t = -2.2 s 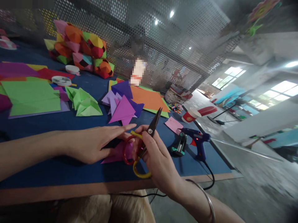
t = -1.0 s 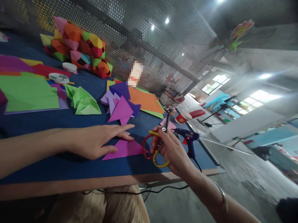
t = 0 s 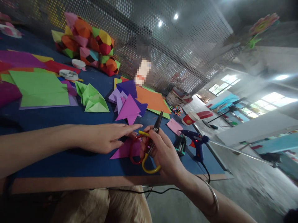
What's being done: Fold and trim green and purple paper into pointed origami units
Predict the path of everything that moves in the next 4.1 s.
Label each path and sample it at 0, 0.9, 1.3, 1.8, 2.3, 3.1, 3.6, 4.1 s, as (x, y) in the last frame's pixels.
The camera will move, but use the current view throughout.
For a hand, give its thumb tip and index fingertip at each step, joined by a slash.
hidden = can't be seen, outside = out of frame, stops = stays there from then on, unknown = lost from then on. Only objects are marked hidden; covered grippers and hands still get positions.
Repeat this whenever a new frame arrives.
scissors with red and yellow handles: (149, 143) (135, 146) (134, 147) (162, 143) (176, 142) (149, 122) (154, 122) (154, 122)
magenta-purple paper sheet: (128, 149) (121, 151) (121, 151) (129, 149) (131, 149) (134, 144) (136, 147) (141, 140)
left hand: (122, 143)/(142, 126) (119, 139)/(145, 122) (119, 137)/(145, 124) (121, 137)/(143, 122) (119, 135)/(140, 122) (125, 162)/(139, 123) (126, 136)/(143, 134) (121, 127)/(132, 138)
right hand: (144, 127)/(145, 131) (129, 129)/(130, 133) (130, 128)/(130, 133) (158, 129)/(159, 133) (174, 129)/(173, 134) (147, 122)/(144, 118) (148, 126)/(140, 126) (147, 144)/(143, 140)

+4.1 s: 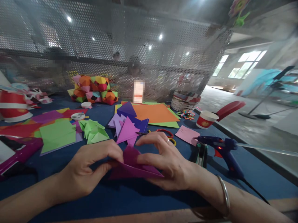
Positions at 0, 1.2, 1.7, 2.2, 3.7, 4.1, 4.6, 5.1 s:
magenta-purple paper sheet: (133, 166) (137, 170) (138, 177) (137, 177) stops
left hand: (111, 155)/(120, 166) (115, 183)/(114, 199) (113, 210)/(120, 217) (117, 195)/(122, 208) (124, 173)/(127, 157) (122, 170)/(119, 179) (123, 171)/(122, 178) (124, 170)/(123, 178)
right hand: (142, 168)/(136, 165) (144, 175)/(146, 181) unknown

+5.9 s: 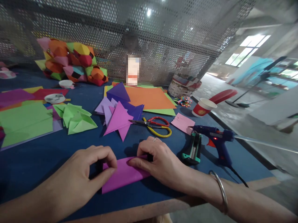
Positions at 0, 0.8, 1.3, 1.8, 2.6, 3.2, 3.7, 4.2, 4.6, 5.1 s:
scissors with red and yellow handles: (152, 125) (152, 125) (152, 125) (152, 125) (152, 125) (152, 125) (150, 123) (153, 145) (135, 172) (154, 169)
left hand: (110, 163)/(110, 172) (102, 189)/(129, 183) (113, 195)/(131, 185) (109, 192)/(130, 190) (94, 201)/(121, 188) (114, 177)/(108, 196) (117, 178)/(135, 166) (118, 180)/(133, 167) (117, 180)/(131, 161) (117, 181)/(132, 153)
right hand: (126, 162)/(144, 165) (128, 162)/(141, 163) (127, 162)/(136, 159) (130, 168)/(133, 162) (137, 177)/(134, 160) (140, 177)/(132, 158) (148, 129)/(149, 123) (143, 133)/(142, 134) (125, 157)/(131, 150) (140, 154)/(142, 154)

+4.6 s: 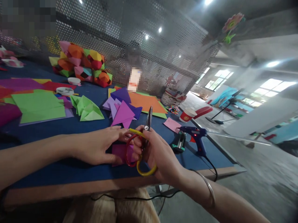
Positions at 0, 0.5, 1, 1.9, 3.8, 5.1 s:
scissors with red and yellow handles: (143, 143) (157, 140) (164, 140) (158, 141) (137, 144) (166, 139)
left hand: (122, 160)/(133, 147) (121, 161)/(133, 141) (122, 161)/(136, 137) (124, 161)/(137, 143) unknown
right hand: (138, 130)/(139, 131) (149, 129)/(148, 132) (157, 128)/(157, 130) (150, 130)/(150, 134) (131, 132)/(133, 135) (159, 128)/(160, 130)

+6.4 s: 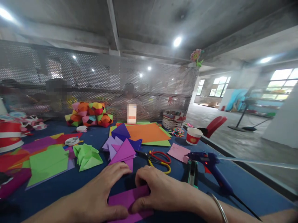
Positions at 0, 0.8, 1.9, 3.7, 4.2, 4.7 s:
magenta-purple paper sheet: (129, 204) (130, 175) (127, 186) (129, 207) (131, 202) (130, 198)
left hand: (126, 220)/(132, 174) (116, 174)/(123, 171) (114, 181)/(126, 176) (104, 206)/(115, 218) (119, 218)/(128, 219) (117, 191)/(117, 196)
right hand: (130, 218)/(140, 191) (136, 180)/(145, 185) (115, 209)/(129, 172) (146, 202)/(134, 214) outside (130, 209)/(137, 191)

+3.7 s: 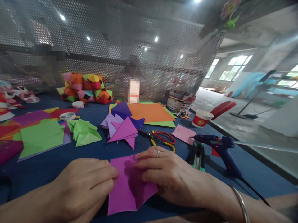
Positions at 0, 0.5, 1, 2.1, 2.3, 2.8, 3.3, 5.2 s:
magenta-purple paper sheet: (129, 184) (131, 179) (130, 175) (131, 178) (130, 181) (130, 184) (130, 188) (132, 192)
left hand: (101, 183)/(114, 194) (118, 195)/(128, 195) (116, 169)/(116, 174) (122, 172)/(116, 179) (123, 173)/(108, 185) (124, 173)/(105, 188) (121, 168)/(109, 190) outside/(135, 213)
right hand: (147, 180)/(135, 191) (134, 205)/(149, 211) (130, 186)/(137, 169) (133, 173)/(141, 177) (134, 170)/(141, 178) (135, 169)/(142, 181) (135, 169)/(144, 182) (138, 171)/(144, 185)

